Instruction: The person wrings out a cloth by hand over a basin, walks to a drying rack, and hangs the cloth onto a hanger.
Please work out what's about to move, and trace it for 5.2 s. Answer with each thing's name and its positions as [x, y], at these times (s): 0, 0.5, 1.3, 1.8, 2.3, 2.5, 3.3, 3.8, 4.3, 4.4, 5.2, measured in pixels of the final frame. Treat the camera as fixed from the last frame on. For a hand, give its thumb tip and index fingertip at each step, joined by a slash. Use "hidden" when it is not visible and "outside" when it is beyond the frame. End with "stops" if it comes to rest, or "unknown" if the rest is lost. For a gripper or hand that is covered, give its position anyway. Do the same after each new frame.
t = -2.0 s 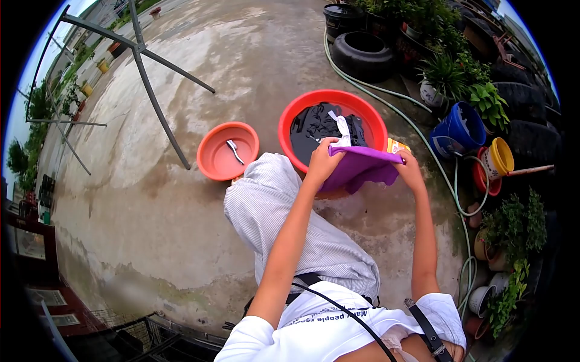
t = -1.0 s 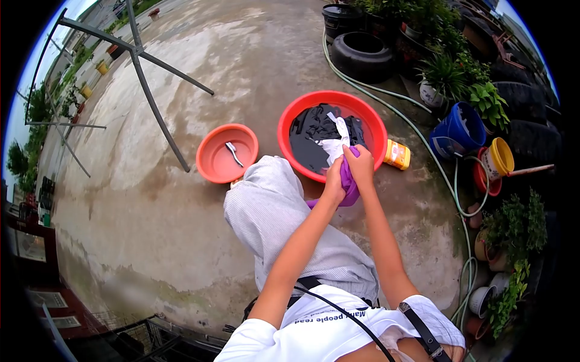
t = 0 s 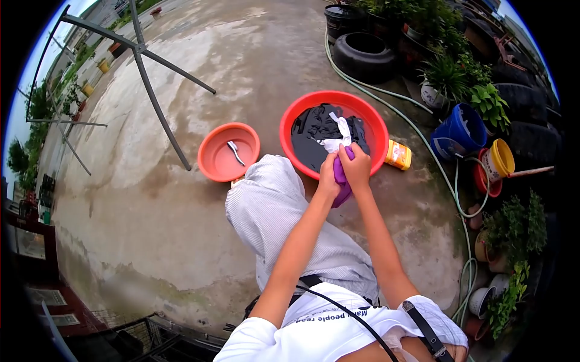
purple cloth: [341, 176] [340, 180] [337, 185] [344, 179] [348, 188] [338, 183] [335, 173] [333, 188] [339, 183] [338, 183] [332, 182]
left hand: [335, 152]/[343, 150] [334, 150]/[342, 152] [330, 152]/[336, 156] [339, 155]/[342, 160] [350, 164]/[355, 167] [334, 156]/[335, 163] [335, 154]/[336, 162] [331, 154]/[332, 165] [334, 154]/[342, 157] [334, 154]/[341, 157] [329, 154]/[330, 162]
right hand: [341, 147]/[348, 155] [340, 153]/[347, 161] [339, 157]/[347, 165] [349, 150]/[355, 160] [359, 150]/[360, 161] [338, 171]/[345, 179] [326, 178]/[336, 182] [331, 172]/[339, 177] [347, 147]/[350, 158] [346, 149]/[349, 160] [326, 176]/[335, 181]

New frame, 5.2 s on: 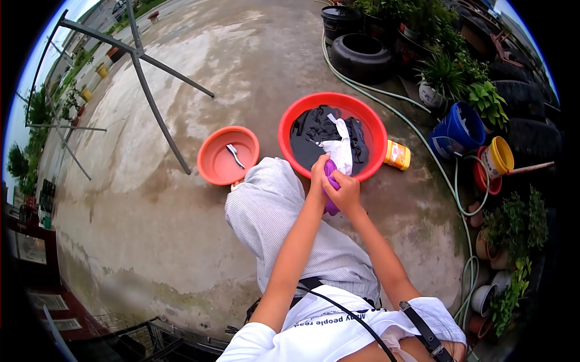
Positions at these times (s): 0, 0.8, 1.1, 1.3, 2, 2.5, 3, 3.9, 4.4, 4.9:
right hand: [325, 178]/[334, 182] [344, 154]/[349, 164] [327, 176]/[335, 181] [341, 156]/[347, 166] [340, 160]/[346, 169] [345, 154]/[351, 165] [342, 156]/[347, 165] [322, 185]/[329, 189] [334, 170]/[340, 177] [339, 164]/[345, 172]

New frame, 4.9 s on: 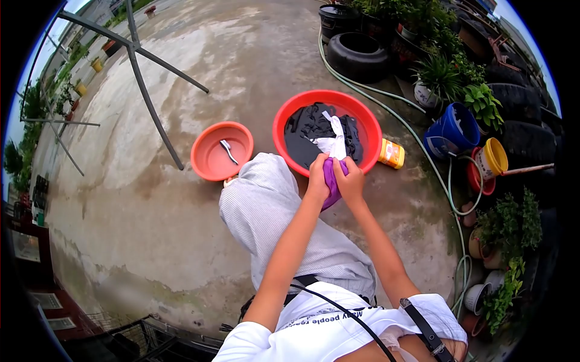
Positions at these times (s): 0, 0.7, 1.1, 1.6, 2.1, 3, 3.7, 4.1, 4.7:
right hand: [336, 160]/[342, 168] [331, 169]/[339, 176] [345, 152]/[349, 162] [337, 159]/[342, 168] [338, 159]/[343, 169] [330, 167]/[338, 174] [337, 157]/[342, 165] [333, 162]/[339, 168] [326, 174]/[332, 178]

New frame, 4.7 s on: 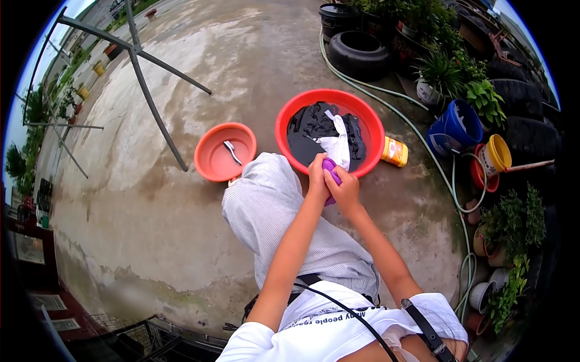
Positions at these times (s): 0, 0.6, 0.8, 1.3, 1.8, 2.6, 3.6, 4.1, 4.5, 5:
purple cloth: [331, 175] [330, 175] [335, 181] [335, 182] [353, 168] [337, 182] [333, 175] [345, 176] [356, 171] [349, 172]
left hand: [324, 154]/[326, 162] [324, 154]/[326, 162] [328, 153]/[332, 159] [332, 154]/[333, 158] [341, 158]/[346, 163] [333, 153]/[342, 155] [328, 149]/[333, 155] [343, 150]/[347, 157] [361, 170]/[359, 171] [346, 152]/[349, 147]
right hand: [327, 172]/[334, 176] [326, 171]/[332, 176] [340, 150]/[345, 160] [343, 154]/[347, 162] [374, 135]/[373, 145] [333, 151]/[341, 158] [335, 154]/[340, 162] [359, 149]/[357, 159] [379, 142]/[376, 151] [363, 161]/[363, 165]

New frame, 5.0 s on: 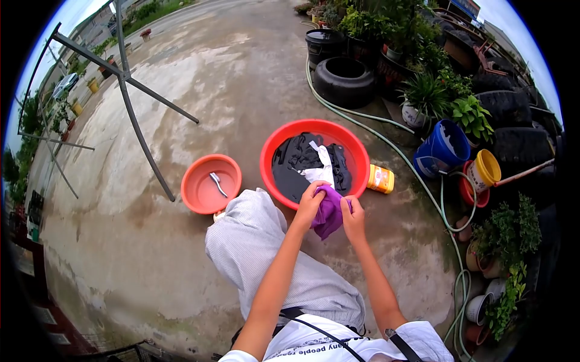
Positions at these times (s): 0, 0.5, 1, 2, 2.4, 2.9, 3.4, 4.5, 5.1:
purple cloth: [329, 211] [328, 207] [334, 213] [338, 205] [337, 199] [336, 187] [364, 190] [355, 197] [346, 176]
left hand: [325, 191]/[329, 186] [325, 194]/[320, 191] [319, 198]/[317, 198] [344, 213]/[342, 198] [340, 199]/[336, 187] [343, 184]/[338, 176] [372, 188]/[364, 165] [363, 196]/[371, 190] [358, 178]/[359, 171]
right hand: [343, 199]/[343, 203] [319, 233]/[332, 209] [338, 204]/[342, 198] [349, 191]/[348, 176] [347, 198]/[344, 178] [338, 189]/[359, 157] [361, 165]/[367, 160] [356, 174]/[358, 168] [367, 176]/[346, 175]

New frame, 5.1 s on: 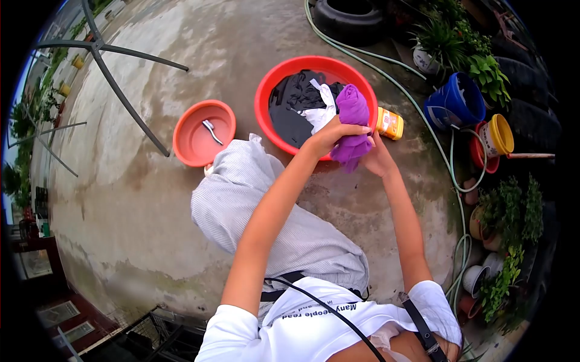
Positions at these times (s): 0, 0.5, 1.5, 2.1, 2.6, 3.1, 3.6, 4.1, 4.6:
purple cloth: [353, 127] [359, 136] [348, 131] [336, 126] [348, 128] [350, 130] [339, 121] [309, 104] [282, 145]
left hand: [367, 132]/[368, 122] [370, 138]/[365, 127] [356, 135]/[351, 125] [345, 126]/[337, 119] [355, 137]/[347, 130] [354, 139]/[346, 134] [352, 117]/[347, 110] [306, 113]/[313, 85] [278, 180]/[288, 114]
right hand: [378, 128]/[352, 124] [342, 160]/[341, 152] [340, 157]/[337, 146] [357, 139]/[339, 135] [349, 143]/[341, 136] [348, 145]/[341, 137] [375, 182]/[381, 183] [325, 151]/[343, 113] [332, 181]/[348, 129]

